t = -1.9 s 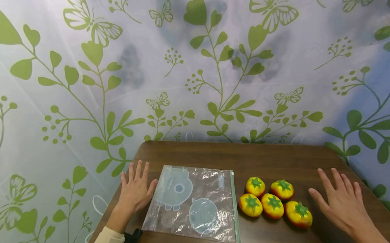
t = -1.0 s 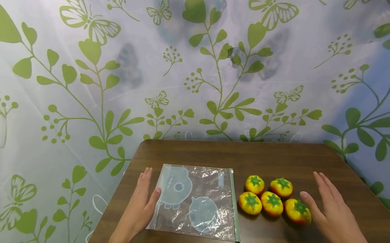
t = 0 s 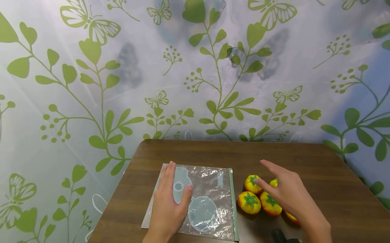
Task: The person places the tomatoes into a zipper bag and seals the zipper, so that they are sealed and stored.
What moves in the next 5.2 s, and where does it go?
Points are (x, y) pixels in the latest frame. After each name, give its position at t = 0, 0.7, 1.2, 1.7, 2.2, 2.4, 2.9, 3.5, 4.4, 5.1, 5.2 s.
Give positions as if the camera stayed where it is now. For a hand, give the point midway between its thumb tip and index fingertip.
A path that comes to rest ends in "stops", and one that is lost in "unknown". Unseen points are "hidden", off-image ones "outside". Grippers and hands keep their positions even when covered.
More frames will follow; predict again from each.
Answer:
clear printed zipper bag: (194, 200) (194, 200) (193, 200) (192, 199) (190, 196) (188, 195) (187, 194) (183, 193) stops
left hand: (185, 174) (195, 183) (198, 200) (196, 204) (191, 202) (189, 204) (188, 204) (209, 200) (226, 205) (218, 210) (217, 211)
right hand: (261, 173) (240, 174) (235, 177) (235, 182) (232, 185) (229, 184) (225, 183) stops

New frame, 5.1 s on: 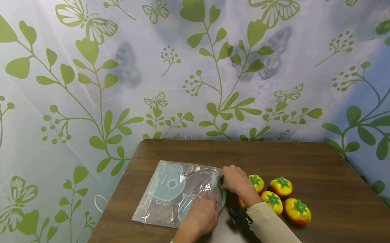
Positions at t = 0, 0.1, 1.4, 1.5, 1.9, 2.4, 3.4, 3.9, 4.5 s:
left hand: (218, 211) (218, 212) (212, 200) stops
right hand: (225, 186) (225, 186) (224, 182) (226, 184) (235, 186) (256, 188) (311, 206) (306, 210) (305, 212)

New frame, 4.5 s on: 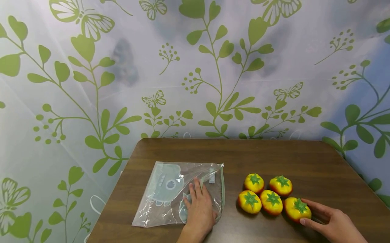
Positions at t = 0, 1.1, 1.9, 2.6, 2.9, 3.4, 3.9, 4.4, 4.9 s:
yellow-red tomato: (297, 210) (285, 189) (253, 184) (233, 188) (226, 192) (219, 195) (214, 193) (214, 194) (195, 194)
right hand: (304, 210) (292, 190) (257, 184) (236, 187) (229, 191) (222, 196) (214, 195) (216, 195) (212, 197)

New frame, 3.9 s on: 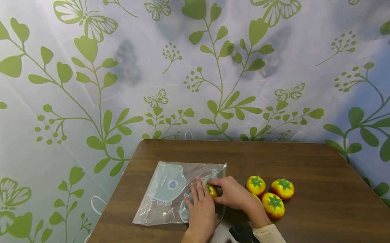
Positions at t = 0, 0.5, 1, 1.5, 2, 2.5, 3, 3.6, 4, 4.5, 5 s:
yellow-red tomato: (211, 191) (211, 191) (193, 191) stops
yellow-red tomato: (283, 189) (283, 189) (283, 189) (283, 189) (283, 189) (283, 189) (283, 189) (283, 189) (285, 189) (289, 188) (291, 189)
right hand: (211, 193) (214, 192) (209, 195) (215, 188) (241, 185) (274, 184) (294, 186) (294, 186) (290, 186) (294, 187) (295, 186)

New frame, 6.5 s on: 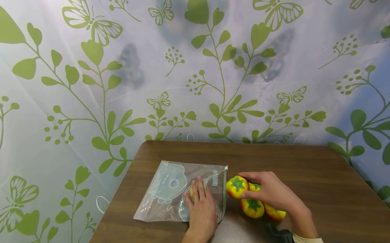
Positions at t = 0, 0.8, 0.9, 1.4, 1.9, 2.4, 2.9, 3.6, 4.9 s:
yellow-red tomato: (237, 187) (220, 189) (220, 189) (218, 190) (215, 191) (206, 192) (205, 192) (192, 194) (192, 194)
right hand: (242, 186) (224, 188) (223, 189) (221, 190) (218, 192) (212, 198) (212, 193) (210, 195) (272, 197)

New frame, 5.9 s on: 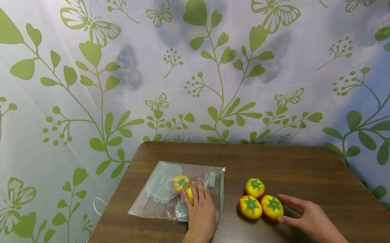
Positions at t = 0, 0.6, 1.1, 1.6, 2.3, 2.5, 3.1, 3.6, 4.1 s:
yellow-red tomato: (272, 208) (275, 208) (282, 205) (264, 197) (236, 189) (229, 190) (218, 191) (215, 192) (213, 194)
right hand: (282, 207) (283, 208) (289, 205) (271, 197) (242, 189) (234, 190) (222, 192) (218, 194) (213, 197)

